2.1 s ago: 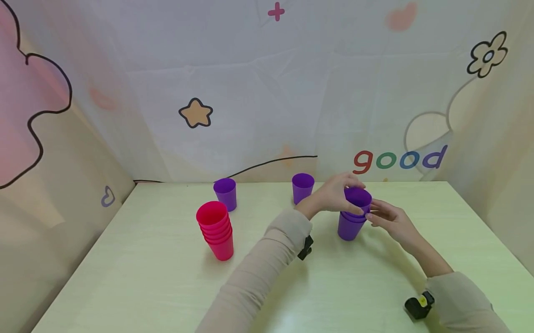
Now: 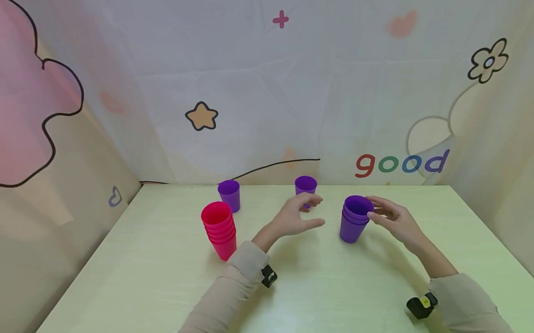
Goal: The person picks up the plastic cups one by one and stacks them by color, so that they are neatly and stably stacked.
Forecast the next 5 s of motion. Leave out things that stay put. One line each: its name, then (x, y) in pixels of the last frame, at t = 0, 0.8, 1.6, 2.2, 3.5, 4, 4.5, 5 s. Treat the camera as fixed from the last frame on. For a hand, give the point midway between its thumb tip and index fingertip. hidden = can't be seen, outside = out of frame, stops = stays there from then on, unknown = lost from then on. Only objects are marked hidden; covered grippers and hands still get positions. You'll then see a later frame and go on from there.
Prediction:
purple plastic cup: (305, 188) (305, 188) (305, 191) (304, 193) (317, 192) (323, 187) (330, 180) (338, 178)
left hand: (322, 208) (302, 188) (306, 184) (306, 185) (317, 184) (323, 180) (330, 174) (337, 171)

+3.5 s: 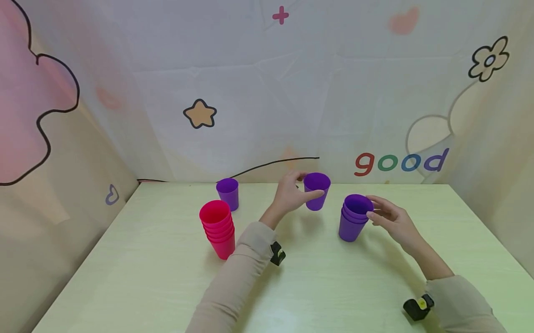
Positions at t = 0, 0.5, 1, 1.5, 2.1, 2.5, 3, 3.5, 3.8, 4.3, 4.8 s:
purple plastic cup: (316, 191) (322, 186) (330, 179) (338, 177) (350, 179) (356, 182) (362, 186) (361, 192) (360, 197) (359, 201) (354, 204)
left hand: (317, 183) (322, 179) (329, 172) (336, 170) (348, 172) (354, 175) (360, 178) (359, 186) (358, 191) (355, 198) (349, 193)

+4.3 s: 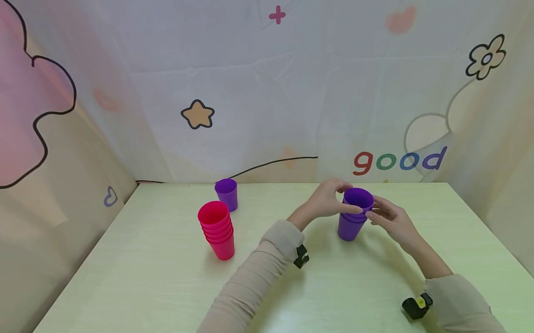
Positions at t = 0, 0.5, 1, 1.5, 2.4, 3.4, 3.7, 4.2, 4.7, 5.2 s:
stack of red plastic cups: (217, 229) (217, 229) (217, 229) (217, 229) (217, 229) (217, 229) (217, 229) (218, 230) (222, 228) (236, 222)
left hand: (354, 197) (348, 193) (331, 194) (310, 197) (252, 202) (218, 208) (215, 211) (221, 217) (226, 215) (238, 210)

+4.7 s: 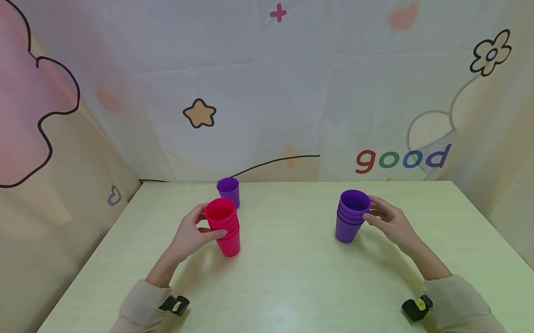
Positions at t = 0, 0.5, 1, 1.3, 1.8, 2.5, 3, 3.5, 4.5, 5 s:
stack of red plastic cups: (224, 227) (237, 220) (249, 217) (256, 214) (267, 211) stops
left hand: (228, 214) (240, 208) (252, 204) (258, 202) (268, 200) (258, 199) (238, 196) (229, 189) (233, 185) (235, 183)

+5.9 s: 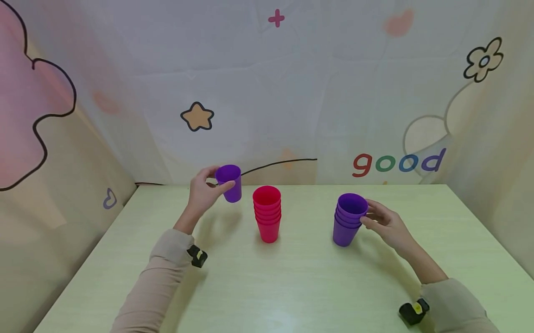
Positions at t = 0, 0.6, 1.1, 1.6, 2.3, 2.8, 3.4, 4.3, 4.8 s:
purple plastic cup: (229, 183) (235, 171) (256, 164) (278, 167) (317, 173) (333, 178) (346, 184) (351, 196) (349, 201)
left hand: (234, 174) (238, 163) (257, 157) (278, 159) (314, 164) (330, 169) (341, 173) (345, 189) (345, 195)

